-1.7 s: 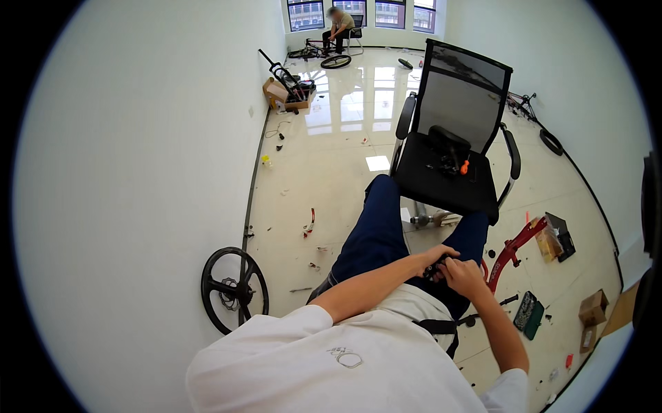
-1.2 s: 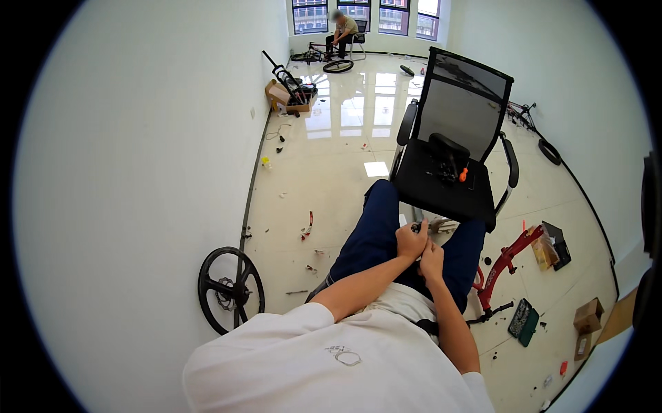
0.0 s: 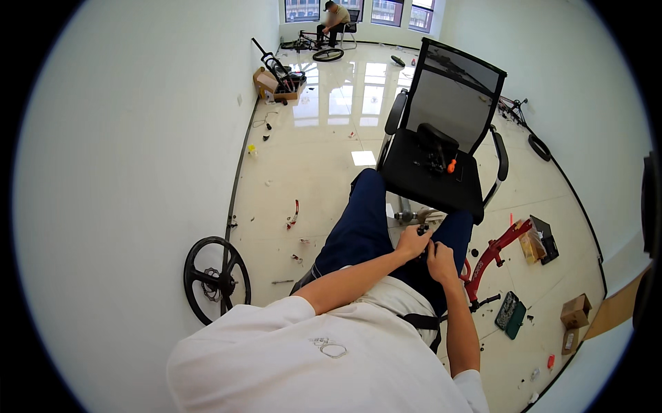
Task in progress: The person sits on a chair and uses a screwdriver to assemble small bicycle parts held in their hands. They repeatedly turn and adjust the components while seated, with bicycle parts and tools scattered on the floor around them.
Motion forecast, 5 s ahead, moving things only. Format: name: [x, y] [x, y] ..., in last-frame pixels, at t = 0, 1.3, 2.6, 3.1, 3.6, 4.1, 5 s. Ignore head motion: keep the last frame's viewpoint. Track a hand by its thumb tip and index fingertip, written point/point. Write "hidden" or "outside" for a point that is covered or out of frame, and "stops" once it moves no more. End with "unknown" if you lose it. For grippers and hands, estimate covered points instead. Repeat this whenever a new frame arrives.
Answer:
small black bicycle brake caliper: [422, 229] [415, 236] hidden hidden [432, 247] [435, 249] [431, 255]
black hex key: [431, 243] [437, 236] hidden [415, 253] [400, 265] [409, 267] [410, 292]
left hand: [431, 228]/[424, 235] [426, 223]/[424, 226] [448, 256]/[441, 270] [444, 243]/[440, 257] [441, 233]/[435, 246] [444, 238]/[439, 251] [448, 240]/[440, 255]
right hand: [430, 241]/[431, 249] [440, 244]/[437, 254] [390, 271]/[391, 270] [401, 258]/[408, 259] [390, 259]/[398, 262] [398, 260]/[407, 266] [401, 292]/[412, 287]

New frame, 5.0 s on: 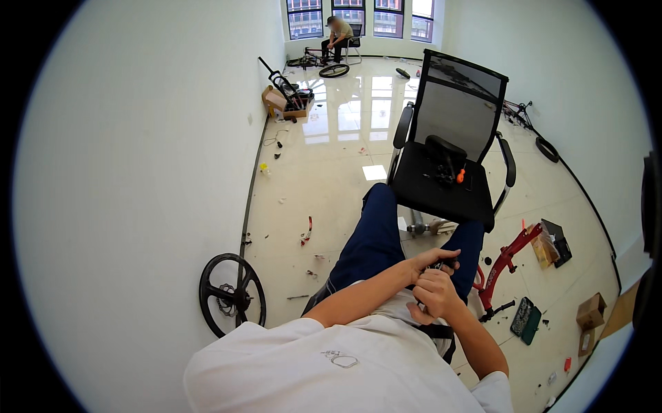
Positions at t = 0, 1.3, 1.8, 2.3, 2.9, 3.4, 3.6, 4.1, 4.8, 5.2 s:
small black bicycle brake caliper: [443, 266] [404, 226] [417, 242] [414, 246] [420, 243] [426, 239] [426, 238] [428, 237] [423, 238] [430, 232]
black hex key: [422, 304] [416, 242] [440, 234] [421, 254] hidden hidden hidden hidden hidden hidden
left hand: [459, 251]/[451, 266] [397, 206]/[405, 216] [423, 216]/[427, 228] [419, 223]/[422, 234] [430, 225]/[427, 236] [436, 221]/[434, 240] [443, 238]/[446, 246] [429, 226]/[429, 241] [429, 224]/[428, 234] [437, 219]/[438, 235]
right hand: [413, 304]/[424, 299] [416, 252]/[413, 237] [451, 234]/[448, 231] [411, 271]/[423, 262] [393, 237]/[407, 240] [399, 286]/[404, 283] [420, 258]/[422, 260] [416, 263]/[419, 262] [412, 267]/[415, 266] [418, 263]/[425, 262]

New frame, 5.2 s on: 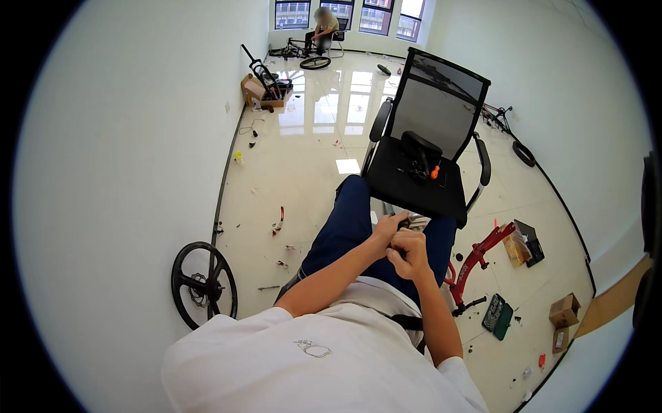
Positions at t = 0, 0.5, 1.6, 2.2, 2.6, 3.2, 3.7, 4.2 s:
small black bicycle brake caliper: [402, 224] [403, 235] [410, 223] [407, 220] [391, 200] [398, 220] [405, 233] [402, 227]
black hex key: hidden hidden [432, 213] [420, 217] [409, 213] [416, 221] [442, 234] [420, 215]
left hand: [409, 211]/[410, 227] [424, 209]/[424, 223] [412, 199]/[425, 210] [405, 186]/[412, 201] [403, 189]/[404, 202] [406, 195]/[410, 206] [417, 207]/[420, 217] [417, 208]/[416, 209]
right hand: [391, 253]/[397, 252] [412, 250]/[420, 249] [444, 211]/[416, 222] [462, 209]/[448, 232] [434, 219]/[418, 236] [461, 211]/[442, 235] [456, 206]/[438, 232] [438, 207]/[429, 222]

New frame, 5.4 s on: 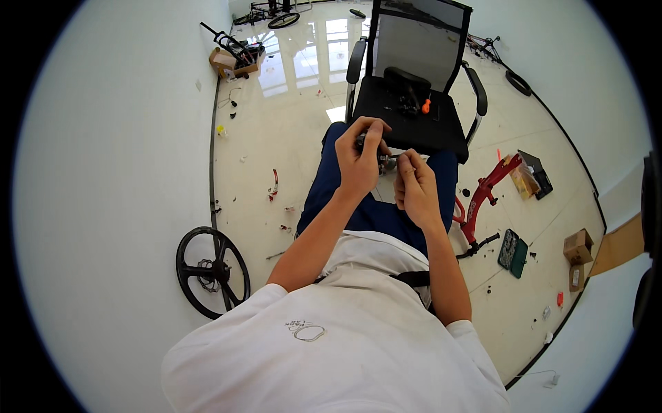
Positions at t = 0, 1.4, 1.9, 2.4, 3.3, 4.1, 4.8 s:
small black bicycle brake caliper: [363, 145] [373, 161] [403, 190] [396, 148] [402, 178] [401, 198] [374, 179]
black hex key: [393, 156] [397, 171] [398, 167] [400, 163] [406, 177] [402, 180] [364, 162]
left hand: [376, 123]/[387, 131] [380, 143]/[390, 141] [416, 177]/[421, 172] [399, 126]/[406, 149] [399, 152]/[406, 162] [415, 179]/[414, 184] [377, 153]/[384, 160]
right hand: [403, 157]/[397, 169] [407, 162]/[401, 183] [416, 175]/[408, 196] [402, 171]/[403, 177] [404, 180]/[410, 194] [401, 188]/[406, 185] [363, 173]/[364, 159]

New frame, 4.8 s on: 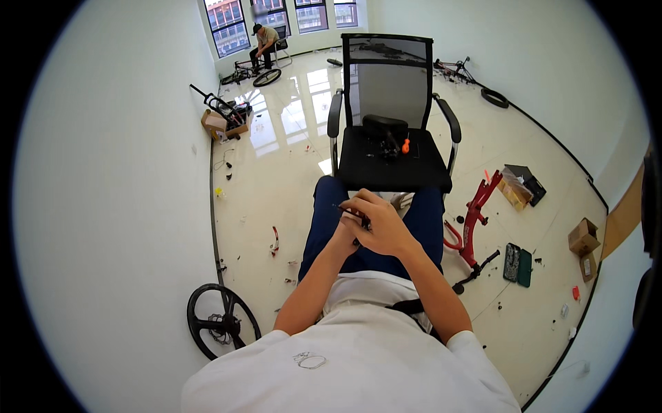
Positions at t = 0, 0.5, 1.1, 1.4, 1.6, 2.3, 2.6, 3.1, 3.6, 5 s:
small black bicycle brake caliper: [362, 224] [365, 230] [361, 211] [380, 224] [369, 210] [371, 210] [387, 224] [375, 229] [349, 227] [366, 225]
black hex key: [348, 211] [358, 228] [370, 235] [353, 268] [352, 266] [348, 258] [364, 238] [392, 204] [364, 219] [400, 202]
left hand: [362, 200]/[369, 205] [391, 207]/[392, 216] [374, 204]/[376, 211] [388, 212]/[392, 222] [384, 205]/[383, 214] [389, 203]/[390, 215] [397, 207]/[396, 220] [380, 198]/[386, 210] [361, 196]/[365, 206] [369, 196]/[376, 206]
right hand: [348, 220]/[348, 208] [340, 243]/[363, 232] [354, 226]/[360, 233] [335, 253]/[357, 259] [360, 233]/[376, 241] [335, 250]/[353, 256] [343, 238]/[360, 244] [397, 168]/[405, 189] [368, 244]/[386, 246] [400, 203]/[397, 197]

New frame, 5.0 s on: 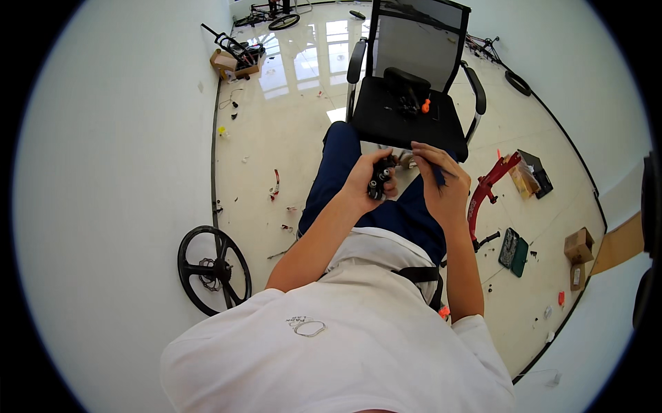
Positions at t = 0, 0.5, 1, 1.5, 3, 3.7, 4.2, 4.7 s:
small black bicycle brake caliper: [380, 179] [372, 167] [373, 162] [378, 202] [398, 208] [400, 205] [396, 207] [386, 203]
black hex key: [424, 159] [405, 182] [404, 187] [408, 212] [446, 198] [450, 193] [439, 192] [422, 194]
left hand: [388, 148]/[393, 160] [384, 137]/[389, 153] [391, 142]/[393, 157] [387, 177]/[388, 190] [408, 179]/[414, 193] [406, 175]/[412, 186] [406, 179]/[411, 192] [397, 175]/[397, 191]
right hand: [424, 160]/[422, 153] [419, 194]/[420, 196] [421, 200]/[421, 200] [407, 212]/[410, 211] [422, 201]/[428, 197] [424, 194]/[424, 188] [420, 196]/[419, 200] [413, 197]/[410, 198]

